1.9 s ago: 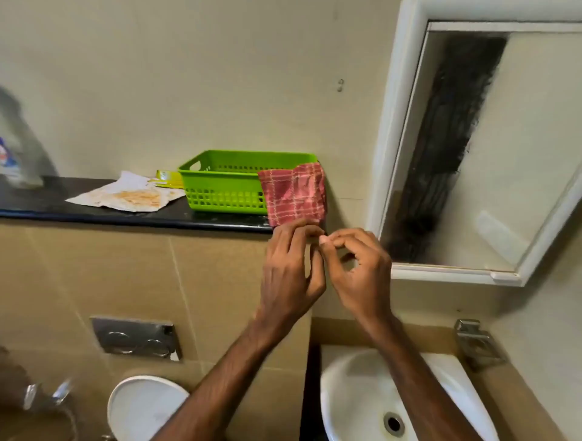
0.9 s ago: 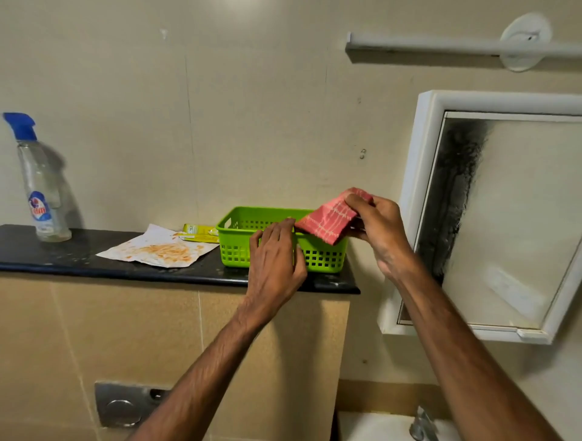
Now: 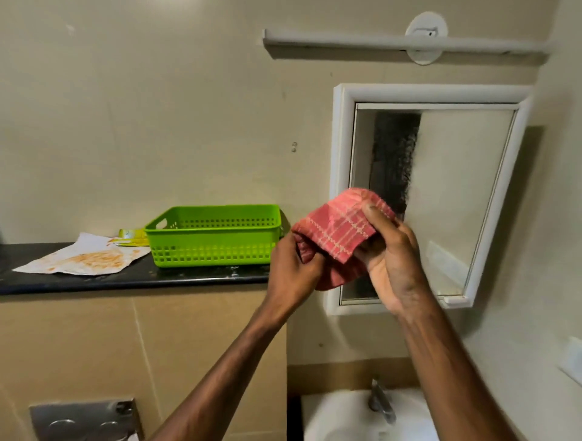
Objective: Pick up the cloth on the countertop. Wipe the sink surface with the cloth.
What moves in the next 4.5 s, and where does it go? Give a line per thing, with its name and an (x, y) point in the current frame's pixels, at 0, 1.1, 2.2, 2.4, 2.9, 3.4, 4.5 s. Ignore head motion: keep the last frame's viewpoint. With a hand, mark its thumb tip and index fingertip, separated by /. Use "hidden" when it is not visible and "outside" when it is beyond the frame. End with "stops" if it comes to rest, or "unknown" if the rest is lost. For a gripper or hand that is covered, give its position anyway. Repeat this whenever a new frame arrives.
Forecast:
red checkered cloth: (342, 232) (338, 363) (364, 424) (366, 424) (335, 382) (320, 416) (320, 414)
left hand: (324, 250)/(322, 238) (312, 361)/(324, 363) (333, 405)/(333, 407) (322, 435)/(317, 428) outside/(311, 437) outside/(310, 440) (307, 422)/(303, 414)
right hand: (367, 210)/(355, 206) (348, 369)/(351, 363) (361, 421)/(360, 413) (362, 420)/(362, 415) (343, 400)/(332, 377) outside/(316, 413) (314, 433)/(306, 412)

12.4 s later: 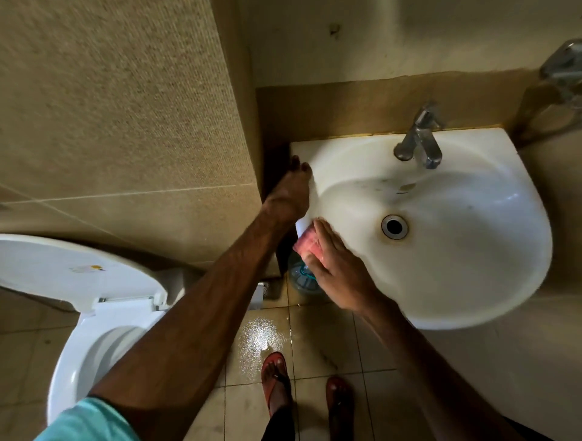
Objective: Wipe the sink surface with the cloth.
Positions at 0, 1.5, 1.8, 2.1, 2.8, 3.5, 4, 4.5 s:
red checkered cloth: (311, 244) (333, 251) (352, 231) (344, 280) (361, 303) (346, 273) (439, 312) (389, 303)
left hand: (300, 186)/(305, 159) (311, 218)/(315, 189) (312, 219)/(314, 189) (312, 218)/(315, 189) (309, 220)/(314, 189) (315, 235)/(315, 196) (314, 242)/(315, 203) (318, 249)/(314, 226)
right hand: (307, 256)/(318, 220) (333, 255)/(329, 235) (347, 237)/(351, 216) (345, 282)/(336, 259) (363, 311)/(353, 276) (323, 305)/(320, 261) (433, 328)/(402, 305) (378, 322)/(357, 287)

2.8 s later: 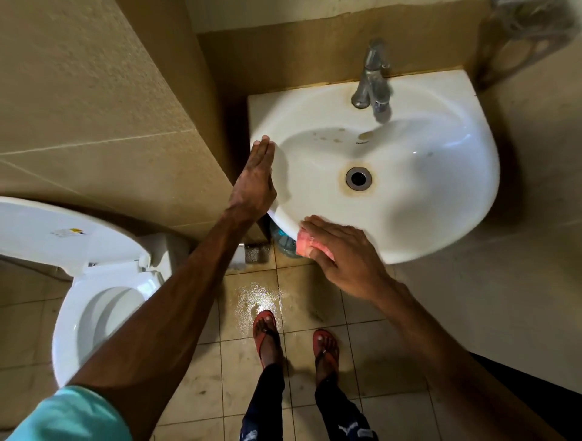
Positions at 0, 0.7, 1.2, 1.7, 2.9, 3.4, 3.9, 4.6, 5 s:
red checkered cloth: (313, 244) (302, 219) (385, 249) (338, 242) (362, 237) (368, 243) (369, 242) (448, 234) (398, 248)
left hand: (265, 171)/(269, 140) (272, 185)/(270, 147) (271, 191)/(270, 154) (275, 198)/(272, 177) (309, 211)/(309, 209) (313, 214)/(313, 212) (309, 218)/(311, 216) (314, 227)/(314, 216) (334, 232)/(340, 223)
right hand: (314, 251)/(305, 220) (282, 250)/(275, 209) (381, 264)/(351, 244) (327, 259)/(309, 230) (356, 240)/(347, 242) (356, 252)/(346, 250) (347, 261)/(344, 237) (426, 243)/(424, 227) (380, 265)/(374, 242)

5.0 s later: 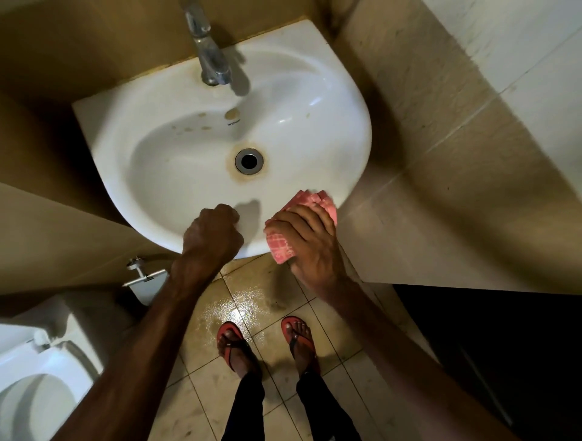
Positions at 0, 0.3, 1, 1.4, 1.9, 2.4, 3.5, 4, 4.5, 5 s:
red checkered cloth: (299, 223) (340, 197) (330, 199) (356, 148) (346, 170) (351, 161) (288, 178) (348, 137) (353, 151) (359, 107)
left hand: (229, 229)/(236, 217) (263, 219)/(266, 209) (284, 217)/(290, 218) (282, 216)/(291, 208) (283, 219)/(290, 212) (281, 218)/(290, 210) (268, 219)/(268, 224) (302, 207)/(304, 202) (321, 185)/(325, 175) (323, 185)/(325, 172)
right hand: (289, 245)/(271, 226) (332, 218)/(323, 186) (307, 204)/(339, 175) (345, 152)/(369, 123) (322, 185)/(343, 152) (329, 178)/(335, 154) (277, 202)/(270, 196) (335, 160)/(330, 142) (336, 175)/(347, 139) (349, 127)/(361, 85)

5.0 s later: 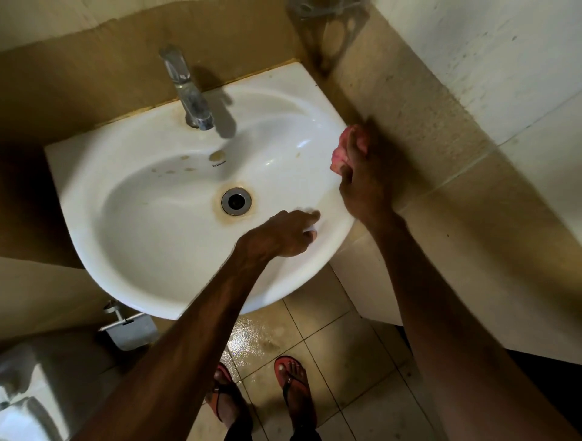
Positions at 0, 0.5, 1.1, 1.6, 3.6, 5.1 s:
red checkered cloth: (350, 150) (345, 157) (340, 142) (332, 124) (323, 161) (311, 99)
left hand: (313, 231)/(316, 215) (315, 231)/(316, 201) (318, 231)/(318, 205) (314, 228)/(316, 204) (285, 221)/(284, 211) (285, 196)/(306, 164)
right hand: (340, 170)/(352, 128) (337, 183)/(345, 138) (339, 168)/(337, 127) (335, 146)/(316, 117) (311, 184)/(302, 171) (309, 112)/(297, 78)

